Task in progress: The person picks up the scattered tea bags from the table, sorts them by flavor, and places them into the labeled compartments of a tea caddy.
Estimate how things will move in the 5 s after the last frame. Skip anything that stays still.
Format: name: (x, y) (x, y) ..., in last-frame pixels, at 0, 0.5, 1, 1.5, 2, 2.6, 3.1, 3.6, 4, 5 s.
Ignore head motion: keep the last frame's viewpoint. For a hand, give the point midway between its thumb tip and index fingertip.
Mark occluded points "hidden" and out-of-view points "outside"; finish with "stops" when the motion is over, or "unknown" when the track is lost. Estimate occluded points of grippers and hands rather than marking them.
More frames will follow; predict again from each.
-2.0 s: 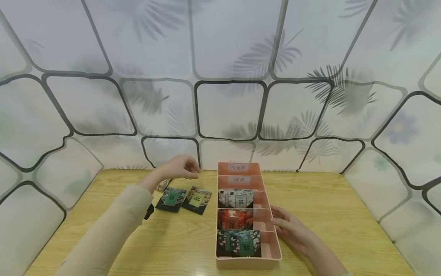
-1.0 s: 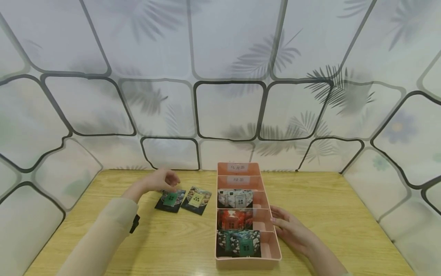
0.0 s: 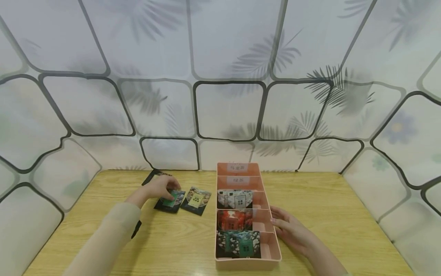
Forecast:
dark tea bag with green label: (170, 200) (169, 201) (170, 201) (170, 199) (172, 198) (190, 180) (212, 169) (227, 173) (230, 173) (229, 182)
left hand: (177, 195) (177, 196) (177, 193) (177, 188) (179, 186) (197, 169) (217, 159) (231, 161) (234, 162) (233, 175)

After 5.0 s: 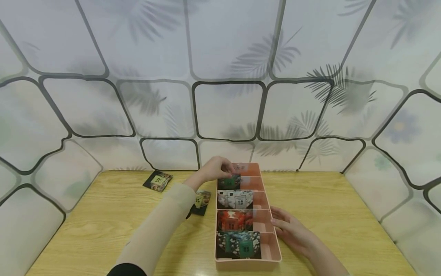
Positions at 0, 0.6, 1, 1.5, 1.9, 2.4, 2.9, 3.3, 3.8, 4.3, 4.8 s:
dark tea bag with yellow label: (158, 181) (158, 181) (158, 181) (158, 181) (158, 181) (158, 181) (158, 181) (158, 181) (158, 181) (156, 184) (157, 191)
left hand: (233, 175) (233, 173) (228, 169) (209, 161) (189, 158) (170, 160) (164, 167) (165, 171) (167, 176) (167, 180) (167, 184)

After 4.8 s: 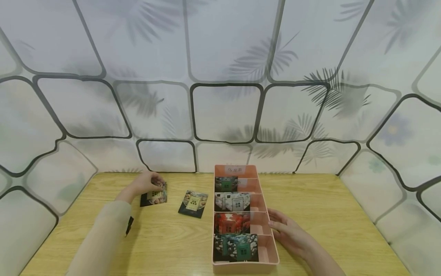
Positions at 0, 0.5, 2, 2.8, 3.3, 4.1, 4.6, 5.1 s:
dark tea bag with yellow label: (154, 193) (160, 193) (185, 170) (210, 161) (220, 160) (226, 162) (231, 163) (227, 167)
left hand: (164, 186) (167, 181) (184, 159) (206, 150) (216, 149) (219, 152) (223, 155) (219, 159)

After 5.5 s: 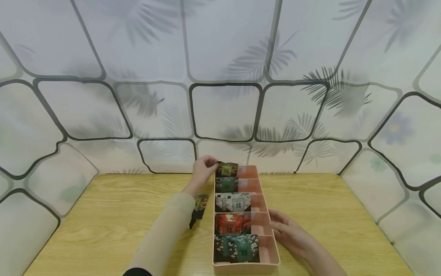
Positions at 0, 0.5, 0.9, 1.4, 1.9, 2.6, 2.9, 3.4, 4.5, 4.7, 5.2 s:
left hand: (218, 163) (219, 164) (218, 163) (214, 163) (206, 169) (194, 181) (191, 186) (189, 191) stops

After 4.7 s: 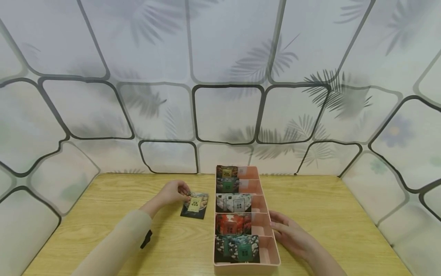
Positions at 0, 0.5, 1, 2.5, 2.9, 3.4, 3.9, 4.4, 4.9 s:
dark tea bag with yellow label: (195, 205) (194, 204) (194, 202) (209, 162) (222, 157) (234, 161) (236, 167) (236, 171) (233, 172)
left hand: (190, 196) (189, 195) (188, 190) (201, 152) (212, 149) (225, 153) (227, 160) (228, 163) (227, 164)

